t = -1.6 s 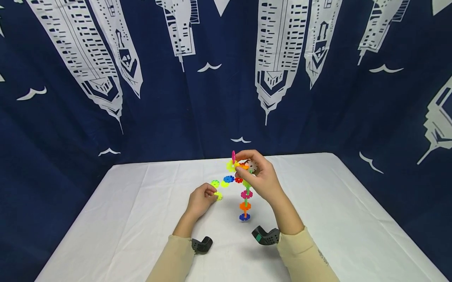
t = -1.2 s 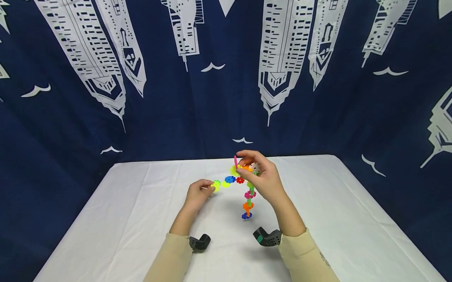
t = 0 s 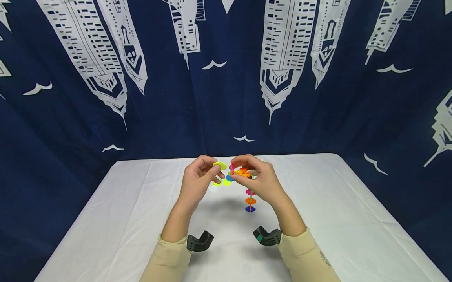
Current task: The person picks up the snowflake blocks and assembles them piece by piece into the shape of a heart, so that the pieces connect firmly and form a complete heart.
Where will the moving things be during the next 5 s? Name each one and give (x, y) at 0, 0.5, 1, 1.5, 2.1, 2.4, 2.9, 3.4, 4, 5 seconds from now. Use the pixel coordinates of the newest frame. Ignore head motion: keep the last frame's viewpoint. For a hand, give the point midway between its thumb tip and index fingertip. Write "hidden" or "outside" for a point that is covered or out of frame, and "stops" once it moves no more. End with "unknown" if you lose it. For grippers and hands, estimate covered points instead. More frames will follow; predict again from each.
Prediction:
multicolored snowflake block chain: (250, 190) (251, 192) (246, 174) (246, 176) (245, 179) (244, 179) (245, 176) (259, 196) (256, 192) (260, 192)
yellow snowflake block: (220, 165) (223, 167) (224, 167) (225, 170) (228, 173) (228, 173) (229, 169) (229, 166) (236, 158) (241, 154)
left hand: (225, 167) (227, 168) (230, 167) (232, 169) (232, 174) (233, 174) (232, 169) (226, 164) (217, 175) (218, 188)
right hand: (237, 170) (236, 170) (236, 171) (235, 175) (235, 178) (234, 178) (235, 176) (238, 174) (243, 166) (248, 157)

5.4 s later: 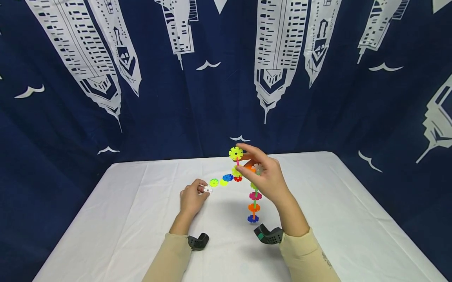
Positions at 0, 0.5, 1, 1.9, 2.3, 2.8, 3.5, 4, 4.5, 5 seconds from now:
multicolored snowflake block chain: (256, 192) (255, 192) (255, 195) (254, 199) (254, 199) (254, 199) (253, 199) (251, 198) (239, 197) (242, 196)
yellow snowflake block: (236, 154) (235, 154) (232, 157) (227, 164) (227, 164) (227, 166) (227, 166) (228, 167) (228, 165) (230, 164)
white snowflake block: (208, 189) (203, 173) (212, 165) (216, 169) (217, 168) (219, 170) stops
left hand: (212, 189) (211, 173) (219, 164) (223, 169) (222, 168) (223, 170) (225, 170) (225, 170) (224, 168) (227, 167)
right hand: (242, 157) (241, 159) (237, 161) (232, 169) (232, 169) (231, 171) (233, 169) (234, 166) (233, 165) (231, 162)

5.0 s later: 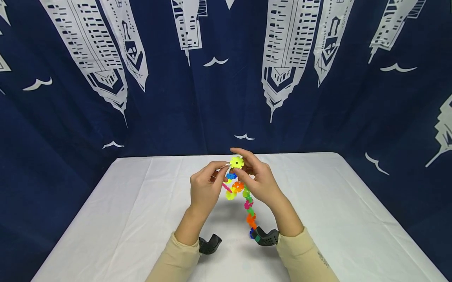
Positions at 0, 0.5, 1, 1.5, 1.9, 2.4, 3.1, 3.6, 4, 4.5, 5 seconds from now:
multicolored snowflake block chain: (247, 195) (249, 195) (251, 195) (254, 194) (256, 194) (258, 193) (254, 191) (255, 191) stops
yellow snowflake block: (237, 162) (231, 181) (232, 180) (237, 173) (228, 169) (228, 168) (227, 165) (225, 164) (224, 163) (224, 162) (228, 164)
white snowflake block: (228, 167) (225, 164) (223, 164) hidden hidden hidden hidden hidden hidden (218, 156) (220, 158)
left hand: (233, 166) (231, 165) (231, 163) (240, 174) (232, 168) (231, 167) (230, 164) (229, 163) (228, 163) (228, 162) (233, 165)
right hand: (237, 161) (234, 167) (238, 167) (242, 166) (240, 173) (243, 177) (240, 171) (240, 172) (238, 171) (237, 174) (237, 175)

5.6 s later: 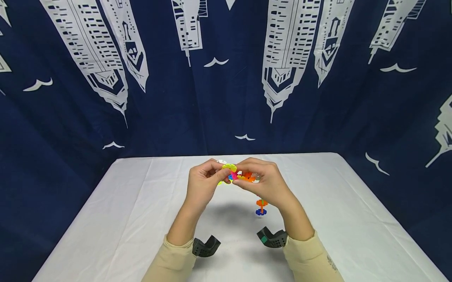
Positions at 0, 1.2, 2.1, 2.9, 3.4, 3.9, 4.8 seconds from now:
multicolored snowflake block chain: (249, 177) (254, 195) (259, 198) (262, 199) (263, 199) (264, 200) (254, 192)
yellow snowflake block: (230, 168) (238, 159) (237, 165) (239, 167) (239, 168) (239, 168) (229, 161)
white snowflake block: (222, 162) (224, 166) (227, 167) (230, 170) (231, 171) (232, 171) (221, 165)
left hand: (235, 171) (233, 167) (233, 168) (235, 171) (235, 171) (236, 171) (226, 165)
right hand: (238, 177) (240, 164) (243, 162) (246, 164) (245, 165) (245, 166) (252, 176)

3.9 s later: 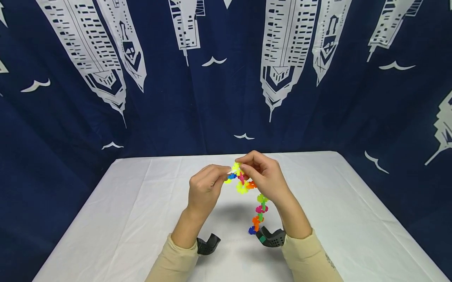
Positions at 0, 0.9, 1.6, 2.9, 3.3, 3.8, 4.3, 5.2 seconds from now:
multicolored snowflake block chain: (262, 199) (252, 191) (257, 179) (259, 195) (262, 192) (264, 188) stops
yellow snowflake block: (237, 168) (227, 160) (226, 155) (245, 163) (252, 163) (258, 160) stops
white snowflake block: (230, 171) (219, 164) (218, 161) (235, 168) (240, 164) (246, 159) stops
left hand: (234, 171) (224, 164) (230, 166) (244, 174) (239, 168) (223, 174) (224, 180) (221, 185)
right hand: (243, 165) (251, 175) (255, 161) (242, 167) (248, 165) (251, 160) stops

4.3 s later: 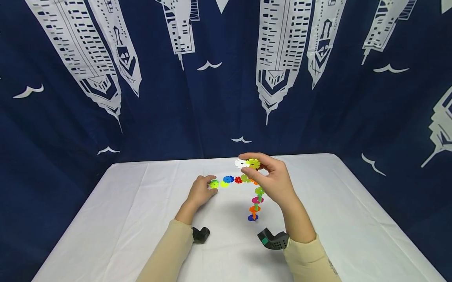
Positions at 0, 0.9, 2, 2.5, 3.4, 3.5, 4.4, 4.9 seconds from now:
yellow snowflake block: (254, 164) (252, 165) (250, 168) stops
white snowflake block: (242, 163) (240, 165) (238, 168) (236, 172) (235, 176) (235, 176) (234, 176) (236, 172)
yellow snowflake block: (214, 185) (211, 187) (210, 168) (218, 172) (221, 176) (222, 176) (222, 175) (223, 172)
left hand: (221, 184) (218, 189) (217, 167) (225, 170) (231, 176) (231, 176) (232, 176) (231, 172)
right hand: (246, 164) (245, 165) (242, 168) (241, 171) (239, 176) (239, 176) (238, 177) (239, 174)

